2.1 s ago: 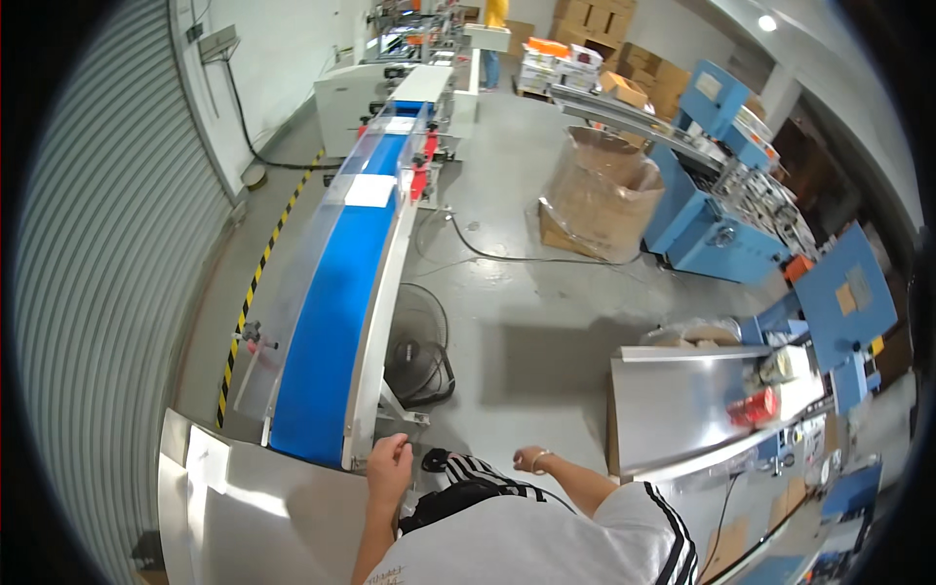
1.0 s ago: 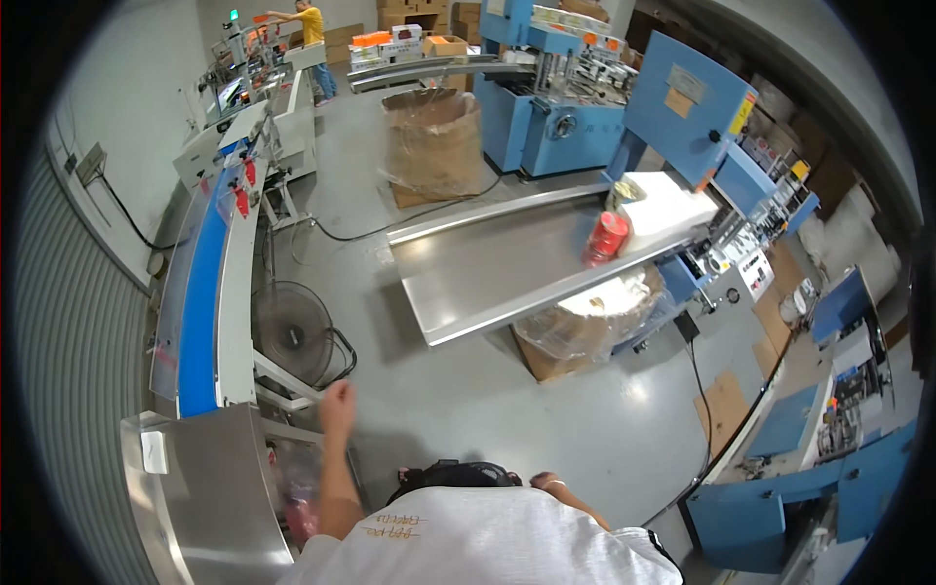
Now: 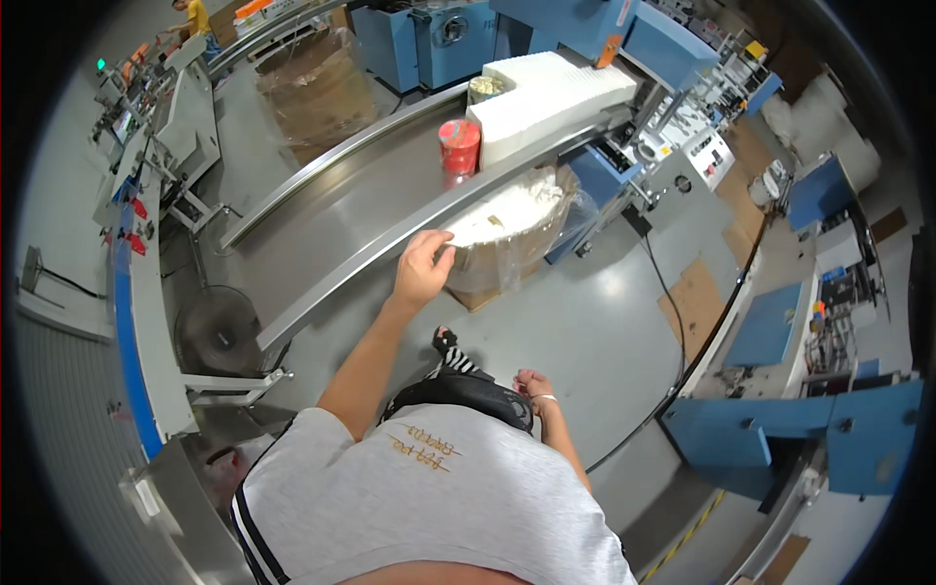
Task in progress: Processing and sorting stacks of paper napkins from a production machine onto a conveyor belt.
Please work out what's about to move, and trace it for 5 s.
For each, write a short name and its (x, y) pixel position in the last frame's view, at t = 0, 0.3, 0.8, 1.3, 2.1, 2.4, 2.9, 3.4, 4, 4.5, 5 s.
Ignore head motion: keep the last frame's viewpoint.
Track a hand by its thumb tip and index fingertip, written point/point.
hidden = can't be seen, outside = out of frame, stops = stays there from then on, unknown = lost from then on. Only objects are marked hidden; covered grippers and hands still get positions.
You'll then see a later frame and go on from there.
red cylindrical can: (459, 148) (459, 148) (461, 144) (418, 126) stops
long row of white napkins: (544, 113) (544, 113) (538, 99) (545, 104) (538, 117) (546, 112) (553, 111) (566, 99) (559, 102) (553, 101) (550, 100)
left hand: (453, 252)/(451, 237) (455, 198)/(439, 167) (472, 172)/(463, 136) (472, 188)/(456, 163) (501, 172)/(464, 152) (492, 176)/(450, 158) (480, 183)/(441, 163) (474, 181)/(439, 165) (478, 187)/(440, 165) stops
right hand: (519, 371)/(518, 373) (515, 241)/(512, 241) (491, 163)/(483, 139) (487, 169)/(480, 144) (604, 119)/(614, 113) (603, 118)/(613, 107) (597, 123)/(606, 108) (596, 127)/(607, 112) (610, 118)/(617, 102) stops

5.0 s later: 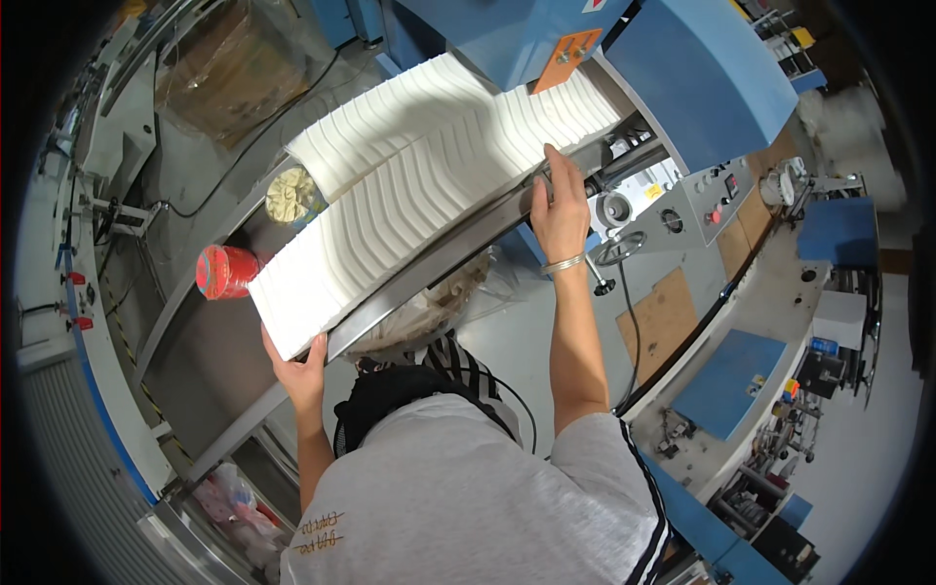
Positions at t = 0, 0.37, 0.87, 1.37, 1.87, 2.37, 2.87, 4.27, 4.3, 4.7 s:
right hand: (544, 182)/(551, 148) (543, 182)/(562, 149) (542, 186)/(553, 155) (542, 183)/(549, 155) (550, 182)/(563, 144) (549, 179)/(555, 149) (543, 176)/(555, 146) (523, 192)/(530, 183) (519, 193)/(525, 186) (509, 201)/(507, 197)

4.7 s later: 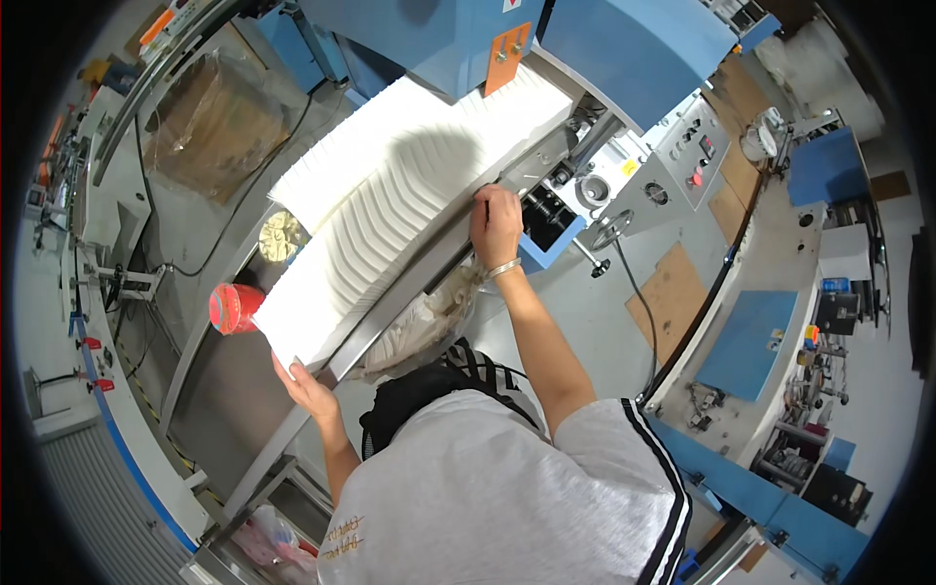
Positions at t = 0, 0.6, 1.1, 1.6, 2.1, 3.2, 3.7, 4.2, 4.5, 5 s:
left hand: (290, 365)/(274, 347) (283, 366)/(273, 345) (278, 370)/(274, 346) (281, 368)/(277, 346) (286, 364)/(279, 343) (276, 358)/(279, 338) (261, 357)/(271, 330) (257, 337)/(272, 316) (278, 327)/(280, 313) (285, 326)/(283, 312)
right hand: (484, 202)/(481, 197) (497, 190)/(498, 176) (521, 164)/(521, 138) (519, 158)/(520, 140) (514, 146)/(520, 138) (490, 150)/(505, 140) (479, 153)/(491, 141) (475, 152)/(494, 136) (470, 155)/(496, 141) (468, 162)/(500, 139)

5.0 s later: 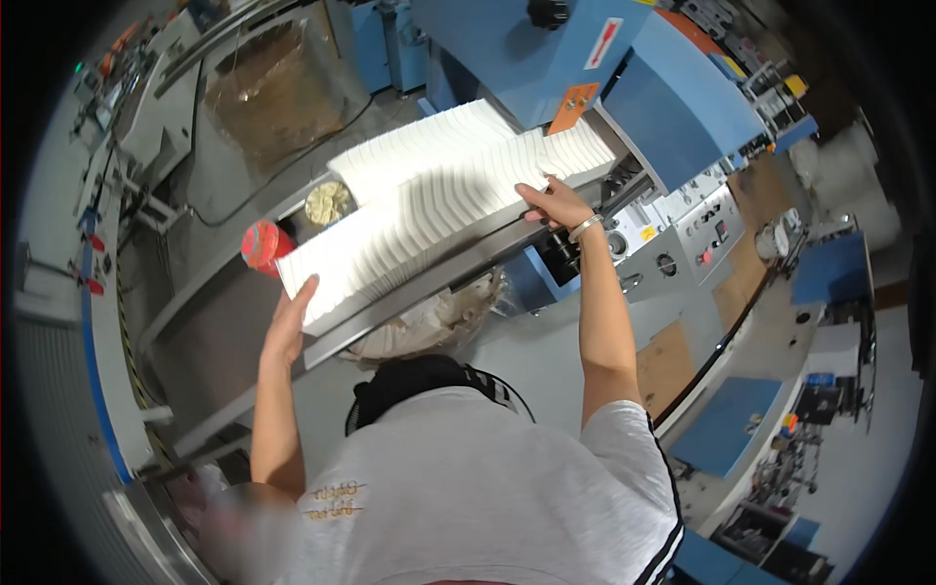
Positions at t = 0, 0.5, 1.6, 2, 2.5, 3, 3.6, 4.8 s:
long row of white napkins: (414, 222) (395, 234) (234, 321) (223, 334) (200, 352) (192, 358) (121, 510) (170, 571)
left hand: (312, 278)/(309, 269) (328, 282)/(308, 265) (188, 388)/(195, 381) (184, 382)/(201, 378) (203, 383)/(211, 373) (202, 398)/(202, 379) (173, 517)/(163, 502) (187, 573)/(209, 563)
right hand: (519, 187)/(547, 179) (516, 195)/(548, 175) (333, 243)/(350, 232) (307, 251)/(337, 243) (298, 296)/(310, 267) (309, 310)/(307, 281) (164, 386)/(150, 372) (160, 565)/(162, 563)

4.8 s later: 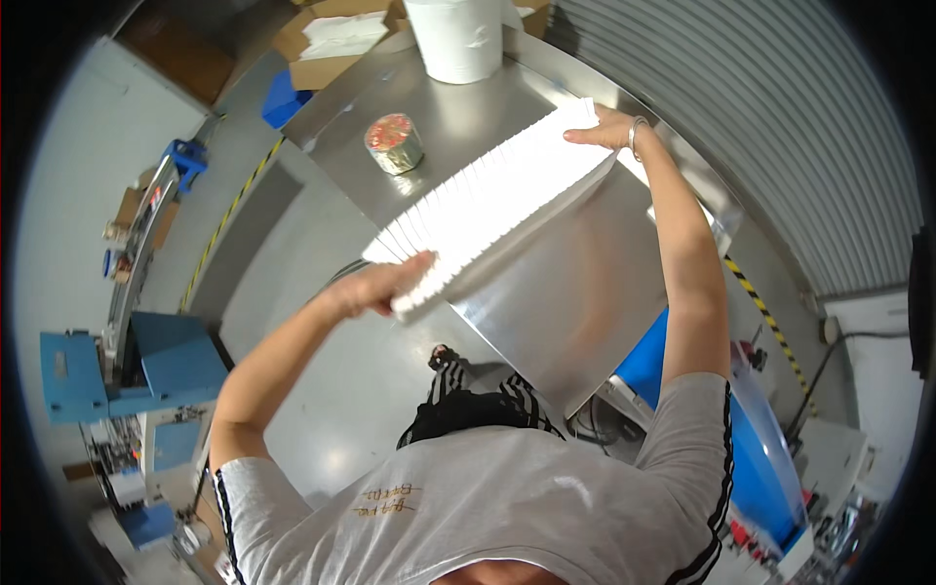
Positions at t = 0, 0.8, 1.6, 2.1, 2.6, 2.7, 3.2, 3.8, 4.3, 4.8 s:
long row of white napkins: (490, 197) (524, 269) (560, 274) (567, 269) stops
small white napkin bundle: hidden hidden hidden hidden (715, 423) (707, 419) (716, 413) (788, 520) stops
small white napkin bundle: hidden hidden hidden hidden hidden hidden hidden (628, 361) (626, 362) (710, 408)
left hand: (428, 256)/(426, 276) (577, 393)/(613, 392) (611, 412)/(628, 375) (593, 353)/(616, 332) (593, 355)/(615, 342) (595, 358)/(615, 338) (585, 339)/(605, 327) (588, 343)/(599, 313) (578, 335)/(600, 310) (576, 332)/(597, 318)
right hand: (563, 138)/(590, 115) (418, 186)/(409, 150) (611, 350)/(633, 314) (618, 351)/(639, 316) (620, 355)/(637, 327) (625, 354)/(636, 334) (702, 376)/(728, 377) (627, 354)/(638, 339) (630, 360)/(649, 336) (714, 389)/(738, 390)

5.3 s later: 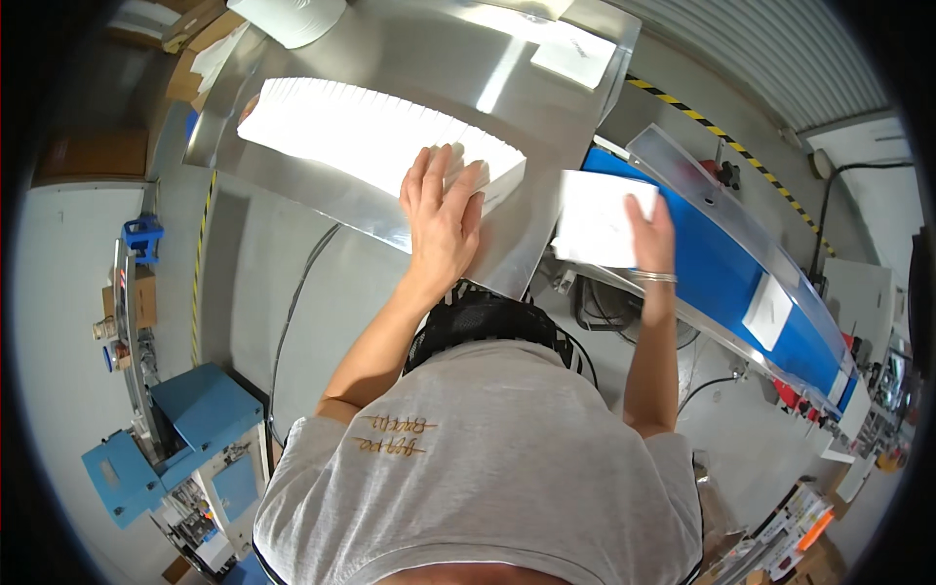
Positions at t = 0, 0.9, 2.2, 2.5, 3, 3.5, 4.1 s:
small white napkin bundle: (603, 219) (772, 313) (772, 313) hidden hidden hidden hidden
small white napkin bundle: hidden (625, 218) (807, 345) (807, 345) (807, 345) hidden hidden
small white napkin bundle: hidden hidden (612, 214) (708, 263) stops
small white napkin bundle: hidden hidden hidden hidden (475, 179) (541, 197) (730, 273)
left hand: (476, 199)/(478, 171) (450, 198)/(459, 167) (447, 187)/(452, 157) (445, 189)/(457, 168) (447, 200)/(467, 182) (447, 183)/(450, 161) (445, 185)/(454, 157)
right hand: (626, 198)/(630, 195) (647, 203)/(650, 208) (638, 198)/(642, 205) (647, 209)/(676, 191) (495, 194)/(494, 158) (574, 197)/(579, 185) (500, 188)/(504, 144)

